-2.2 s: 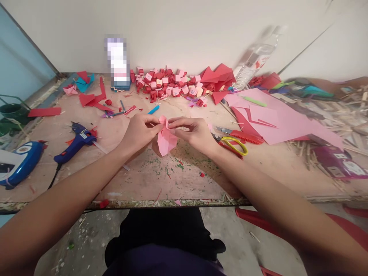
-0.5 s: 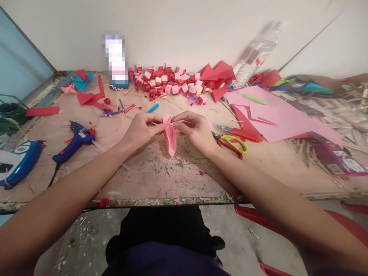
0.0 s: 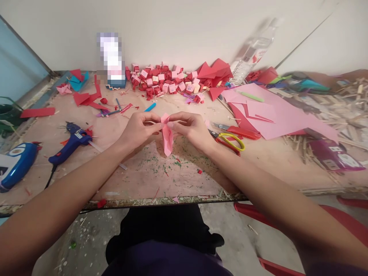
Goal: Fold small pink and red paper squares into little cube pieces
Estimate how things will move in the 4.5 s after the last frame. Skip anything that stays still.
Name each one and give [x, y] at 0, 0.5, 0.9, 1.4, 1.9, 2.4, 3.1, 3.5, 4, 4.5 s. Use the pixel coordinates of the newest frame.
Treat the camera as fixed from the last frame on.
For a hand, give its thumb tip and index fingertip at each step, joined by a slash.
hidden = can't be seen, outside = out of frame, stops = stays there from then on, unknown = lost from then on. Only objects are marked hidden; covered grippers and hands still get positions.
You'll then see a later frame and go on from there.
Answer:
left hand: [168, 124]/[164, 127] [166, 122]/[164, 123] [165, 122]/[163, 123] [165, 123]/[164, 123] [163, 118]/[161, 119] [168, 124]/[166, 125] [170, 123]/[163, 126] [165, 127]/[165, 129] [162, 127]/[164, 131] [160, 125]/[165, 127]

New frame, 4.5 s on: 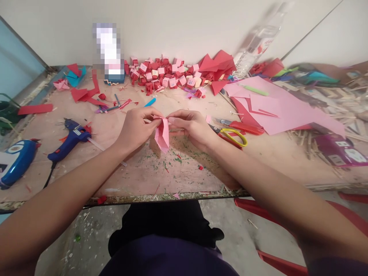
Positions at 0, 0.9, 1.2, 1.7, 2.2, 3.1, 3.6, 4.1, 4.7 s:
creased pink paper piece: [163, 134] [169, 131] [168, 127] [173, 127] [174, 127] [167, 124] [169, 125] [167, 124] [163, 125]
left hand: [160, 120]/[166, 123] [166, 123]/[165, 123] [169, 123]/[167, 122] [177, 124]/[169, 122] [168, 122]/[167, 121] [162, 122]/[164, 115] [165, 125]/[167, 116] [162, 121]/[158, 115] [164, 117]/[157, 117]
right hand: [166, 121]/[167, 120] [170, 125]/[162, 121] [170, 123]/[164, 122] [166, 119]/[167, 121] [169, 117]/[167, 119] [173, 117]/[175, 117] [169, 113]/[174, 118] [169, 112]/[174, 116] [167, 117]/[168, 119]

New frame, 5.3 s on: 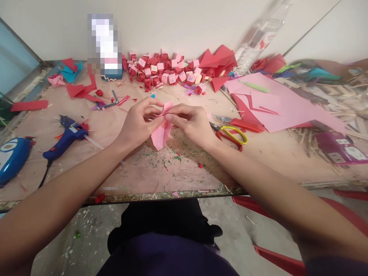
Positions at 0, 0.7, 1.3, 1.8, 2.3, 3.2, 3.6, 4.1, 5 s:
left hand: [168, 117]/[163, 109] [164, 116]/[162, 107] [165, 113]/[164, 106] [161, 112]/[162, 104] [163, 112]/[162, 103] [162, 118]/[166, 119] [168, 116]/[161, 108] [169, 116]/[164, 107] [162, 112]/[163, 116]

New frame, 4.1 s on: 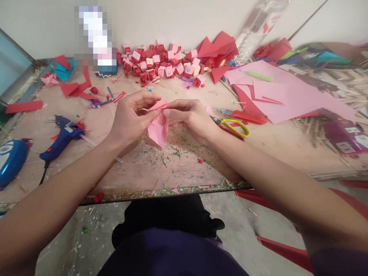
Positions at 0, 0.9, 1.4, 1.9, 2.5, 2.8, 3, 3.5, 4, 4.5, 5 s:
creased pink paper piece: [159, 123] [159, 118] [159, 121] [160, 119] [161, 118] [168, 114] [167, 114] [165, 118] [164, 117] [162, 120] [160, 119]
left hand: [166, 111]/[160, 102] [158, 107]/[159, 111] [160, 114]/[164, 114] [158, 112]/[165, 109] [163, 109]/[160, 94] [161, 107]/[156, 102] [162, 107]/[159, 107] [159, 107]/[160, 109] [163, 111]/[158, 106] [165, 112]/[157, 108] [166, 110]/[156, 108]
right hand: [159, 111]/[162, 112] [161, 107]/[166, 111] [159, 110]/[165, 114] [160, 106]/[165, 109] [156, 113]/[168, 104] [163, 102]/[173, 104] [161, 103]/[170, 106] [164, 108]/[167, 111] [164, 108]/[166, 111] [163, 110]/[164, 112] [161, 111]/[161, 112]

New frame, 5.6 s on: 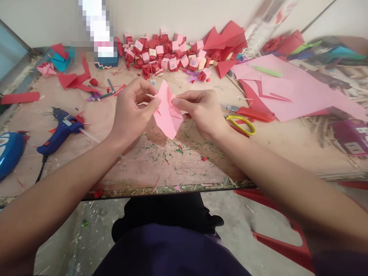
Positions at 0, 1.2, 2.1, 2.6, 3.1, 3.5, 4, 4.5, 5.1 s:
creased pink paper piece: [167, 110] [168, 106] [167, 108] [167, 112] [161, 111] [162, 113] [159, 112] stops
left hand: [168, 99]/[155, 97] [167, 97]/[151, 97] [168, 96]/[156, 98] [171, 101]/[158, 98] [172, 96]/[158, 95] [170, 101]/[164, 99] [168, 97]/[159, 108] unknown
right hand: [170, 101]/[173, 106] [172, 95]/[175, 98] [168, 101]/[171, 104] [167, 103]/[170, 105] [169, 96]/[173, 96] [165, 101]/[168, 102] [166, 101]/[166, 103] [163, 106]/[166, 108] [163, 108]/[166, 105]

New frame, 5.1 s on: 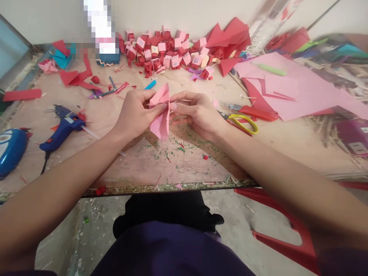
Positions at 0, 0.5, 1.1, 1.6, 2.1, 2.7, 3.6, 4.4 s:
creased pink paper piece: [161, 112] [163, 118] [164, 120] [171, 114] [173, 116] [164, 115] [168, 108] [172, 111]
left hand: [168, 103]/[158, 113] [164, 108]/[159, 114] [165, 108]/[151, 116] [170, 106]/[163, 107] [170, 106]/[168, 107] [169, 102]/[165, 106] [163, 103]/[166, 92] [176, 107]/[173, 91]
right hand: [166, 106]/[168, 103] [163, 109]/[168, 109] [162, 109]/[167, 108] [171, 100]/[176, 104] [170, 101]/[174, 105] [167, 106]/[170, 105] [169, 101]/[171, 114] [170, 107]/[175, 115]

